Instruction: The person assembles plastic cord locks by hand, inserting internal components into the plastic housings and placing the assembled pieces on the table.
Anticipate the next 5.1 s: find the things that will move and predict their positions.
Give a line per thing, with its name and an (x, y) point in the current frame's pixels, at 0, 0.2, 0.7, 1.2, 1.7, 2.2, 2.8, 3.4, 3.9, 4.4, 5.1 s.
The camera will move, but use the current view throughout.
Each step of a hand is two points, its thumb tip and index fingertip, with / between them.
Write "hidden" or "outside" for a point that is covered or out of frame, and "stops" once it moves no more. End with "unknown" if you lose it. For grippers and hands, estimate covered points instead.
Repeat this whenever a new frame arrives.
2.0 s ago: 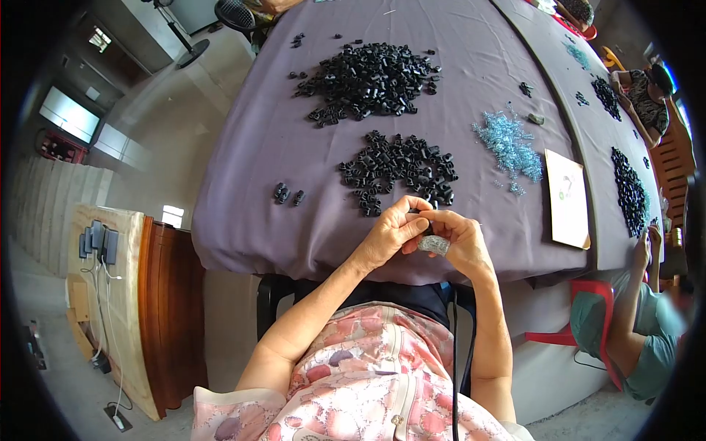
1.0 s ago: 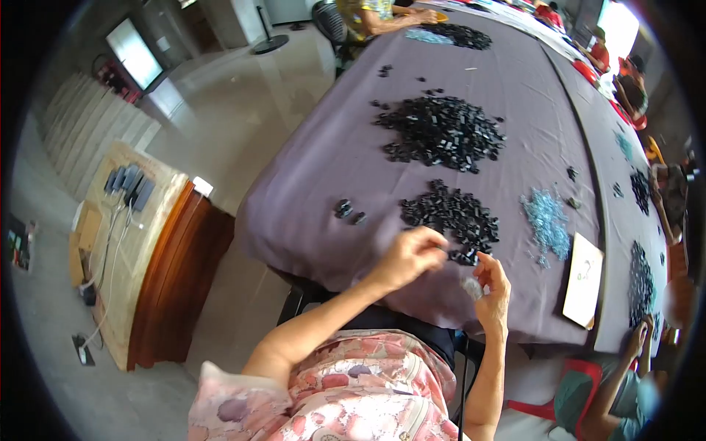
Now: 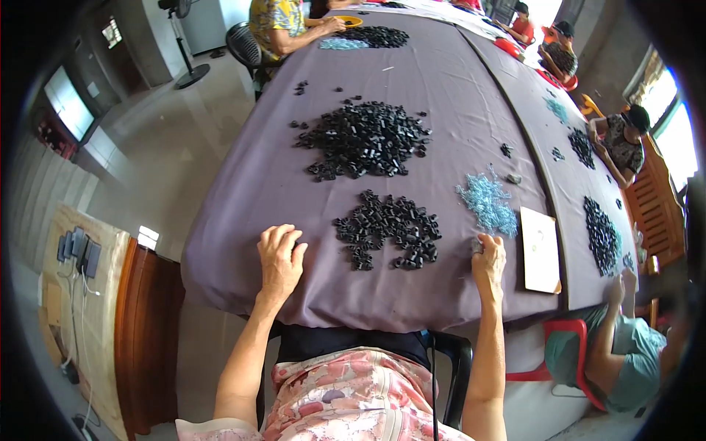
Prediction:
left hand: (303, 246)/(299, 234) (297, 244)/(298, 237) (303, 242)/(300, 231) (433, 221)/(434, 218) (433, 225)/(434, 224) (417, 212)/(418, 209) (434, 221)/(434, 215) (395, 207)/(392, 205) (423, 233)/(423, 230) (379, 208)/(382, 206) (408, 220)/(409, 207)
right hand: (480, 243)/(481, 236) (477, 244)/(479, 241) (462, 259)/(463, 247) (459, 257)/(463, 247) (460, 256)/(464, 245) (462, 257)/(461, 244) stops

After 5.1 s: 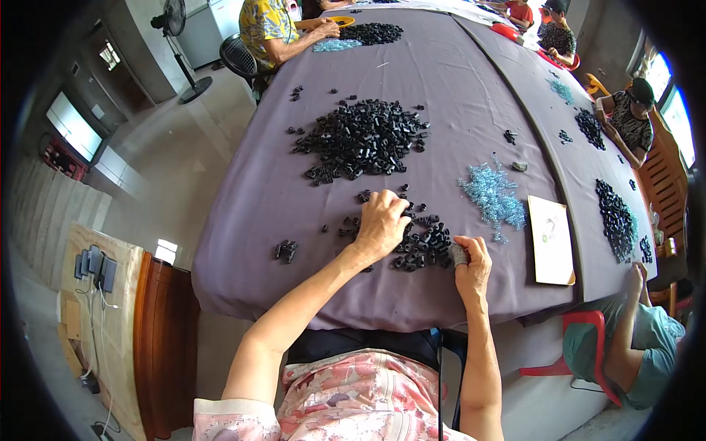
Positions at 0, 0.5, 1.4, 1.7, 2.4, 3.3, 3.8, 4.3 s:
black cord lock housing: hidden hidden (418, 264) (420, 261) (410, 270) (400, 271) stops
left hand: (406, 218)/(406, 205) (435, 216)/(434, 214) (417, 269)/(421, 261) (415, 269)/(418, 258) (416, 273)/(419, 264) (398, 279)/(401, 269) stops
right hand: (464, 258)/(459, 240) (464, 258)/(459, 240) (463, 253)/(462, 240) (435, 271)/(429, 258) (420, 275)/(417, 264) (405, 231)/(393, 220) (376, 220)/(367, 213) (424, 252)/(413, 235)

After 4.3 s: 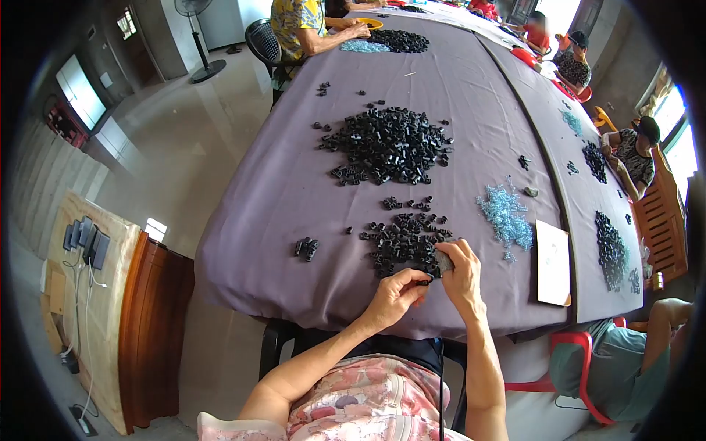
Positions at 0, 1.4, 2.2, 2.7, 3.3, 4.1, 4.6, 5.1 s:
black cord lock housing: (425, 282) (420, 276) (412, 267) (415, 269) (418, 271) (429, 277) (429, 283) (428, 287)
black cord lock plunger: hidden hidden hidden hidden (462, 243) (434, 275) (432, 282) hidden
left hand: (425, 289)/(429, 280) (420, 280)/(424, 274) (410, 269)/(417, 264) unknown
right hand: (448, 263)/(441, 246) (466, 277)/(464, 262) (467, 270)/(463, 256) (477, 271)/(475, 256) (470, 262)/(468, 242) (437, 279)/(437, 274) (433, 287)/(436, 284) (429, 292)/(435, 291)

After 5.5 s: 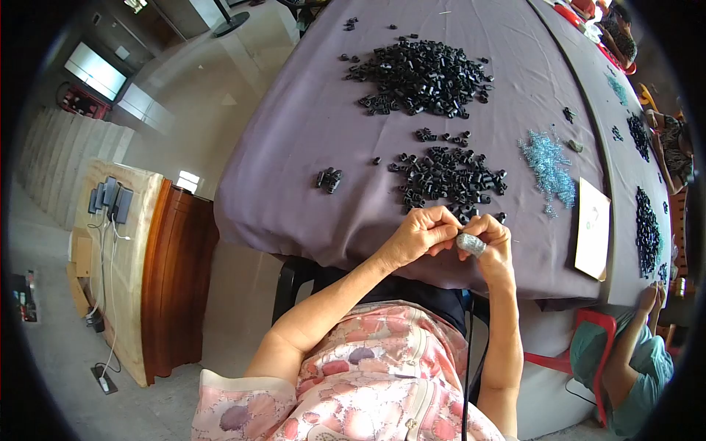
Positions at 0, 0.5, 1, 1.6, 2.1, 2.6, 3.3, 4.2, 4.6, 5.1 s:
handful of assembled black cord locks: (329, 180) (329, 180) (329, 180) (329, 180) (333, 176) (337, 172) (352, 173) (339, 178) (234, 254) hidden
left hand: (456, 229)/(459, 232) (458, 231)/(459, 234) (460, 221)/(463, 215) (463, 228)/(468, 221) (356, 182)/(354, 169) (340, 178)/(334, 168) (352, 174)/(355, 159) (352, 167)/(336, 174) (217, 240)/(229, 243) (264, 219)/(272, 220)
right hand: (460, 237)/(466, 238) (457, 237)/(463, 238) (450, 241)/(452, 219) (444, 247)/(464, 230) (480, 225)/(484, 217) (499, 219)/(501, 215) (495, 219)/(496, 216) stops

